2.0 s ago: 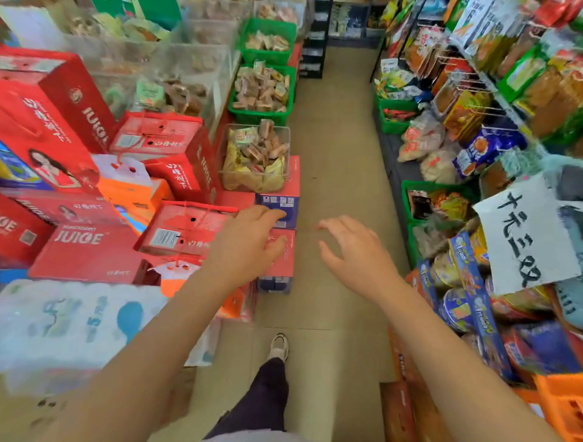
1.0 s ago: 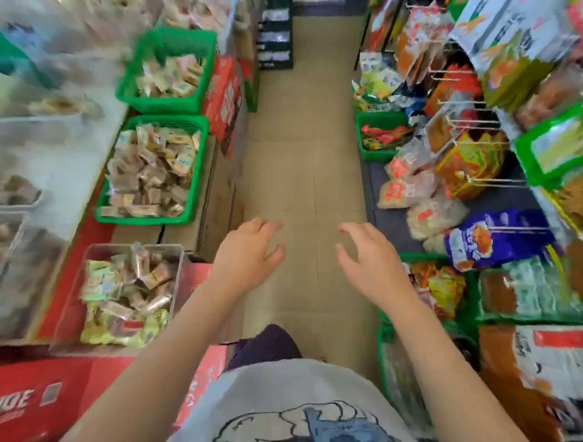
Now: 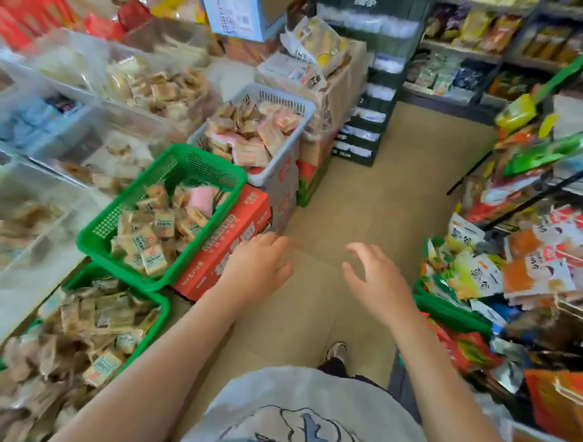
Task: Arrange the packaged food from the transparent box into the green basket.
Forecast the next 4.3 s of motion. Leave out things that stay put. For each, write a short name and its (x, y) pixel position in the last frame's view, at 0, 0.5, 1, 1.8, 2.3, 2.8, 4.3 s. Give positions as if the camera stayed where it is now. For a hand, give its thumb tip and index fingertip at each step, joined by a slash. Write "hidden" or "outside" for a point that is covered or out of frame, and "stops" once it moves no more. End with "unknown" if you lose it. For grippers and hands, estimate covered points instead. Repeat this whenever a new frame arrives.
tan wrapped cake packet: hidden (245, 95) (231, 92) (209, 69) (131, 121) (132, 155) (138, 164)
tan wrapped cake packet: hidden hidden (175, 107) (175, 107) (175, 107) (173, 105) (135, 151)
tan wrapped cake packet: hidden (165, 92) (165, 92) (165, 92) (165, 92) (165, 92) (150, 95)
left hand: (292, 257)/(290, 242) (249, 148)/(244, 145) (199, 101)/(196, 102) (218, 66)/(194, 60) (138, 112)/(116, 113) (137, 141)/(128, 145) (171, 151)/(146, 136)
right hand: (345, 261)/(345, 246) (292, 129)/(288, 125) (231, 90)/(225, 88) (207, 59)/(205, 66) (177, 85)/(176, 87) (172, 99)/(175, 98) (156, 95)/(144, 75)

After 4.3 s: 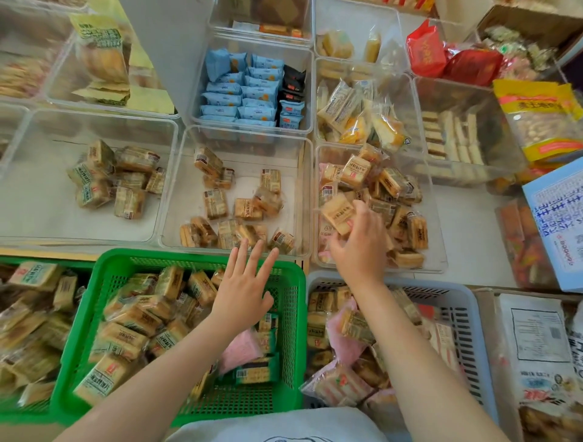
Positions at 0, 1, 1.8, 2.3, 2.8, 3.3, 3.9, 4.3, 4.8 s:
tan wrapped cake packet: (339, 213) (282, 231) stops
tan wrapped cake packet: hidden hidden hidden (362, 241) (264, 209) (260, 212) (256, 215) stops
tan wrapped cake packet: (407, 260) (407, 260) (407, 260) (407, 260) (407, 260) (407, 260) (390, 249) (334, 263) (268, 204)
left hand: (269, 291)/(272, 248) (267, 288)/(273, 246) (292, 288)/(297, 249) (300, 285)/(305, 251) (265, 212)/(257, 196) (284, 233)/(282, 210) (326, 285)/(324, 247) (350, 274)/(347, 255) (281, 224)/(272, 200)
right hand: (336, 233)/(355, 204) (337, 208)/(339, 186) (350, 222)/(368, 202) (355, 241)/(370, 235) (309, 254)/(314, 226) (309, 273)/(312, 241) (393, 250)/(413, 250) (353, 269)/(348, 253) (348, 261)/(344, 263)

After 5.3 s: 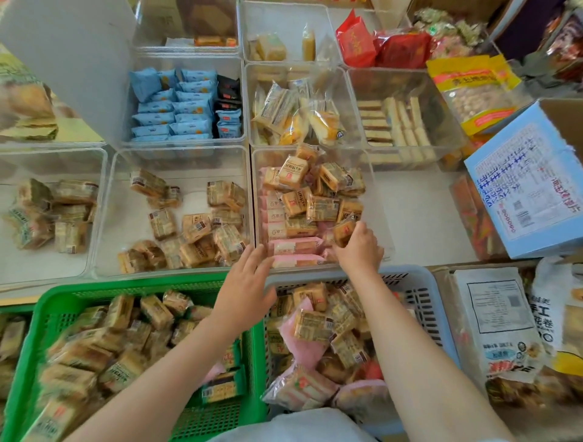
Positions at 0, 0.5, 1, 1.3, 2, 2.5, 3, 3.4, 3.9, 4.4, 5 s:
tan wrapped cake packet: (344, 233) (284, 265) (182, 211) (167, 195) stops
tan wrapped cake packet: (322, 209) (322, 209) (317, 212) (316, 210) (269, 250) (190, 193) stops
tan wrapped cake packet: (296, 201) (296, 201) (296, 201) (296, 201) (296, 201) (297, 201) (296, 204) (281, 237) (212, 204) (213, 211) (213, 211)
tan wrapped cake packet: (302, 226) (302, 226) (302, 226) (302, 226) (302, 226) (302, 226) (302, 226) (302, 226) (302, 226) (301, 226) (259, 234)
left hand: (277, 283)/(273, 254) (283, 285)/(286, 243) (207, 222)/(198, 210) (262, 260)/(263, 232) (281, 256)/(280, 235) (212, 218)/(201, 199) (236, 226)/(233, 209) (288, 260)/(282, 215) (204, 224)/(213, 201) (223, 241)/(230, 217) (259, 243)/(251, 211)
right hand: (331, 244)/(355, 229) (282, 275)/(278, 228) (308, 229)/(309, 204) (315, 222)/(309, 187) (265, 246)/(275, 243) (296, 203)/(305, 194) (287, 210)/(311, 199) (292, 238)/(272, 239) (305, 226)/(303, 221) (307, 238)/(313, 214) (286, 254)/(289, 215)

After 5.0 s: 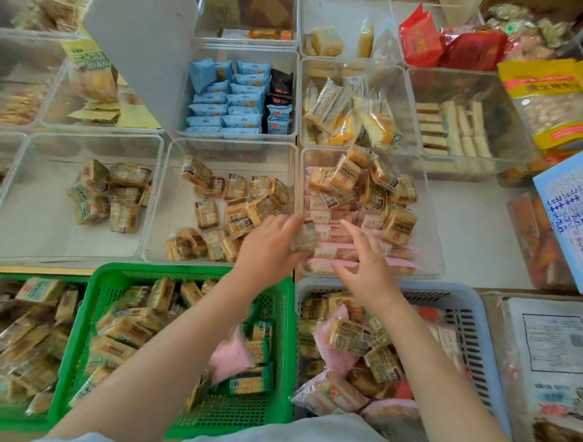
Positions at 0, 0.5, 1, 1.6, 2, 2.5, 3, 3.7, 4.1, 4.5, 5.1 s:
tan wrapped cake packet: (303, 235) (259, 208) stops
tan wrapped cake packet: (398, 225) (398, 224) (388, 219) (309, 240) (265, 199) (279, 202) stops
tan wrapped cake packet: (344, 175) (344, 175) (344, 175) (344, 175) (345, 173) (353, 181) (327, 233) (248, 230) stops
tan wrapped cake packet: (383, 175) (383, 175) (383, 175) (383, 175) (383, 175) (383, 175) (383, 175) (379, 170) (379, 186) (313, 244) (230, 191)
left hand: (306, 246)/(301, 212) (296, 220)/(288, 197) (355, 252)/(349, 225) (316, 258)/(301, 220) (274, 214)/(272, 187) (274, 197)/(259, 165) (339, 246)/(328, 209) (313, 228)/(306, 209) (312, 226)/(305, 205) (327, 250)/(325, 226) (271, 229)/(265, 203)
right hand: (332, 261)/(340, 220) (390, 247)/(397, 230) (374, 230)/(399, 217) (315, 252)/(314, 217) (339, 202)/(338, 170) (339, 194)/(336, 185) (332, 220)/(334, 220) (387, 188)/(386, 175) (383, 194)/(389, 188) (326, 250)/(314, 227) (335, 197)/(338, 178)

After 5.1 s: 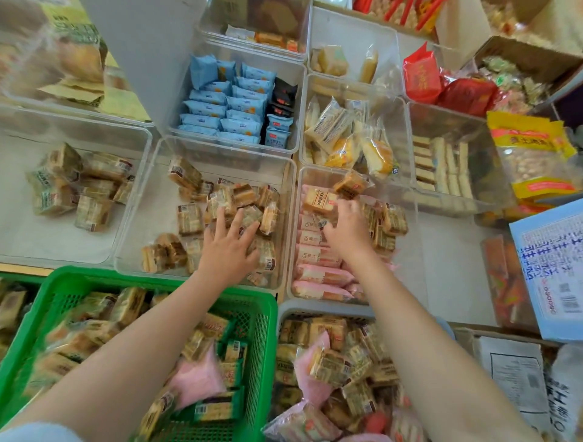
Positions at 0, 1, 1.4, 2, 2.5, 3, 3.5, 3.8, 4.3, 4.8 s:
tan wrapped cake packet: (221, 202) (206, 197) stops
tan wrapped cake packet: (321, 200) (304, 256) (256, 198) (225, 198) stops
tan wrapped cake packet: (352, 184) (352, 184) (352, 184) (352, 196) (274, 227) (258, 203) stops
tan wrapped cake packet: (332, 219) (332, 219) (332, 219) (332, 219) (332, 219) (321, 218) (325, 231) (301, 266) (251, 224) (249, 236)
tan wrapped cake packet: (365, 221) (365, 221) (365, 221) (365, 221) (365, 221) (365, 221) (365, 221) (365, 221) (363, 216) (342, 225)
left hand: (260, 247)/(256, 218) (312, 265)/(314, 235) (265, 227)/(260, 206) (288, 242)/(282, 225) (278, 242)/(267, 214) (262, 235)/(248, 208) (293, 273)/(288, 231) (307, 285)/(299, 244) (261, 255)/(258, 226) (264, 260)/(257, 225)
right hand: (330, 222)/(334, 202) (323, 260)/(316, 245) (360, 208)/(359, 199) (356, 197)/(354, 204) (333, 251)/(326, 257) (339, 233)/(323, 200) (321, 245)/(330, 221) (310, 281)/(312, 236) (353, 229)/(373, 217) (333, 236)/(346, 218)

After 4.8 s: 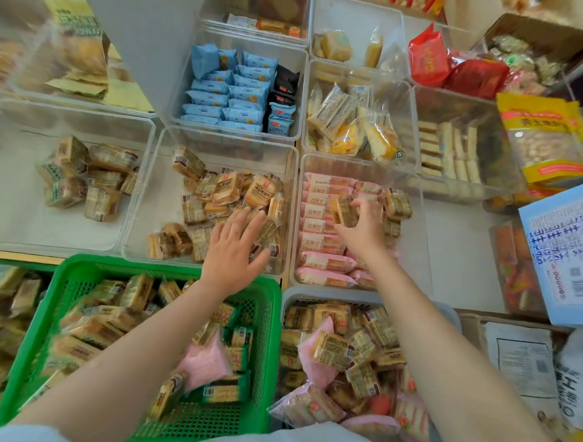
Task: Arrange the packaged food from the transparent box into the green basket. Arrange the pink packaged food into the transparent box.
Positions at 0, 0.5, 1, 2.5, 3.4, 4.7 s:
tan wrapped cake packet: (252, 223) (250, 235) stops
tan wrapped cake packet: (346, 211) (308, 265) (231, 200) (188, 210) stops
tan wrapped cake packet: (391, 226) (391, 226) (387, 231) (207, 217) stops
tan wrapped cake packet: (397, 204) (397, 204) (397, 204) (397, 204) (390, 221) (198, 239)
left hand: (267, 246)/(261, 213) (307, 275)/(307, 244) (295, 232)/(288, 203) (218, 236)/(214, 215) (306, 263)/(301, 231) (205, 265)/(202, 247)
right hand: (337, 223)/(350, 205) (313, 280)/(309, 237) (375, 236)/(374, 227) (278, 281)/(290, 245) (375, 228)/(404, 216) (273, 302)/(279, 266)

